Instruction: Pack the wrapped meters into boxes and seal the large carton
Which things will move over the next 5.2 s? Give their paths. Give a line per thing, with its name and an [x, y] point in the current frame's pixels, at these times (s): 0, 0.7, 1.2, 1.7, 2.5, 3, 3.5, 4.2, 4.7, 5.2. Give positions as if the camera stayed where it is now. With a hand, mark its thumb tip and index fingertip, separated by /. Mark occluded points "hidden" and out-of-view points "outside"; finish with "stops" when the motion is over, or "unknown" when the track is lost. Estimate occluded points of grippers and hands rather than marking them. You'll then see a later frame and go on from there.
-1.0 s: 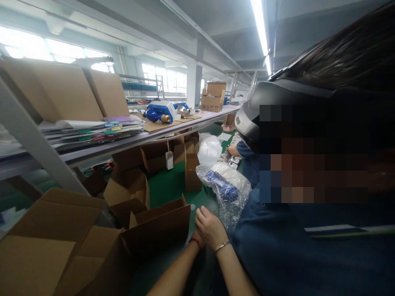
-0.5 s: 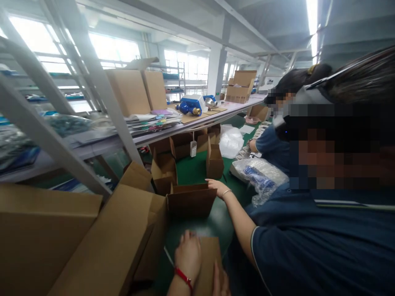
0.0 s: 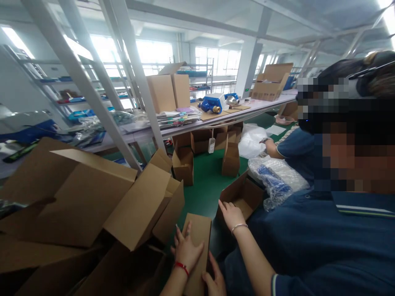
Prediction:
small brown cardboard box: [196, 251] [192, 254] [190, 251] [188, 251] [195, 248] [186, 254] [191, 252] [191, 254] [189, 244] [186, 236]
bubble-wrapped meter: hidden [198, 248] [195, 243] [192, 249] [201, 243] [188, 252] [195, 254] [198, 248] [195, 246] [193, 236]
left hand: [201, 243]/[189, 222] [189, 235]/[192, 221] [183, 233]/[189, 225] [180, 231]/[187, 228] [187, 234]/[182, 221] [180, 231]/[188, 221] outside [191, 251]/[193, 235] [189, 246]/[193, 236] [199, 238]/[199, 232]
right hand: [219, 214]/[215, 203] [203, 269]/[206, 256] [211, 215]/[209, 215] [204, 252]/[201, 249] [192, 259]/[210, 239] [194, 237]/[193, 231] unknown

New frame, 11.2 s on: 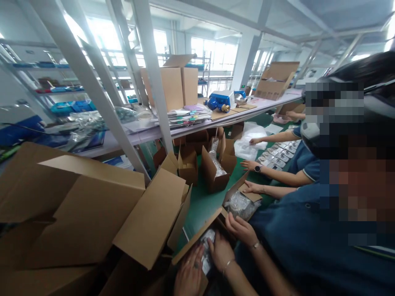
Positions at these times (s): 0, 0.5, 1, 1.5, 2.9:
small brown cardboard box: [204, 247] [199, 258] [200, 249] [203, 254] [205, 269]
bubble-wrapped meter: [206, 250] [195, 265] [196, 257] [210, 258] hidden
left hand: [196, 263]/[204, 246] [186, 291]/[186, 284] [181, 275]/[178, 251] [181, 266]/[180, 250] outside/[216, 278]

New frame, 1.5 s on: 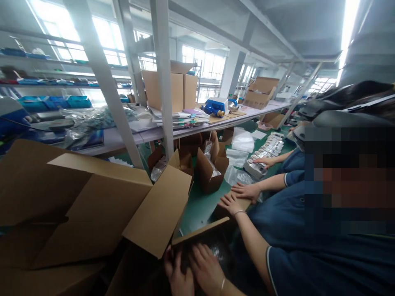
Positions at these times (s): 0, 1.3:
small brown cardboard box: [202, 251] [205, 266]
left hand: [180, 265]/[179, 250] outside/[215, 274]
right hand: [206, 251]/[204, 246] [212, 287]/[206, 265]

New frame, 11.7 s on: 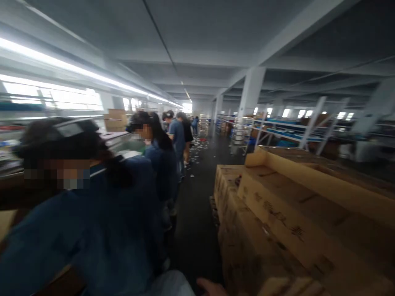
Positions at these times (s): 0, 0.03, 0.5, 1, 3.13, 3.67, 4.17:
blue and white leaflet: [170, 285] [188, 271] [328, 179] [287, 172] [299, 164] stops
large cardboard carton: [315, 214] [315, 214] [315, 214] [315, 214] hidden [291, 207] [296, 200]
right hand: outside/[203, 280] outside/[203, 280] [329, 191]/[324, 198] [290, 183]/[294, 185] unknown

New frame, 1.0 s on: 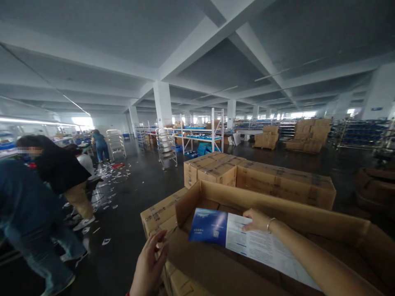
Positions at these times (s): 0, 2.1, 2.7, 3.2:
blue and white leaflet: [247, 238] [257, 218] stops
large cardboard carton: [265, 251] hidden [252, 257] [256, 248]

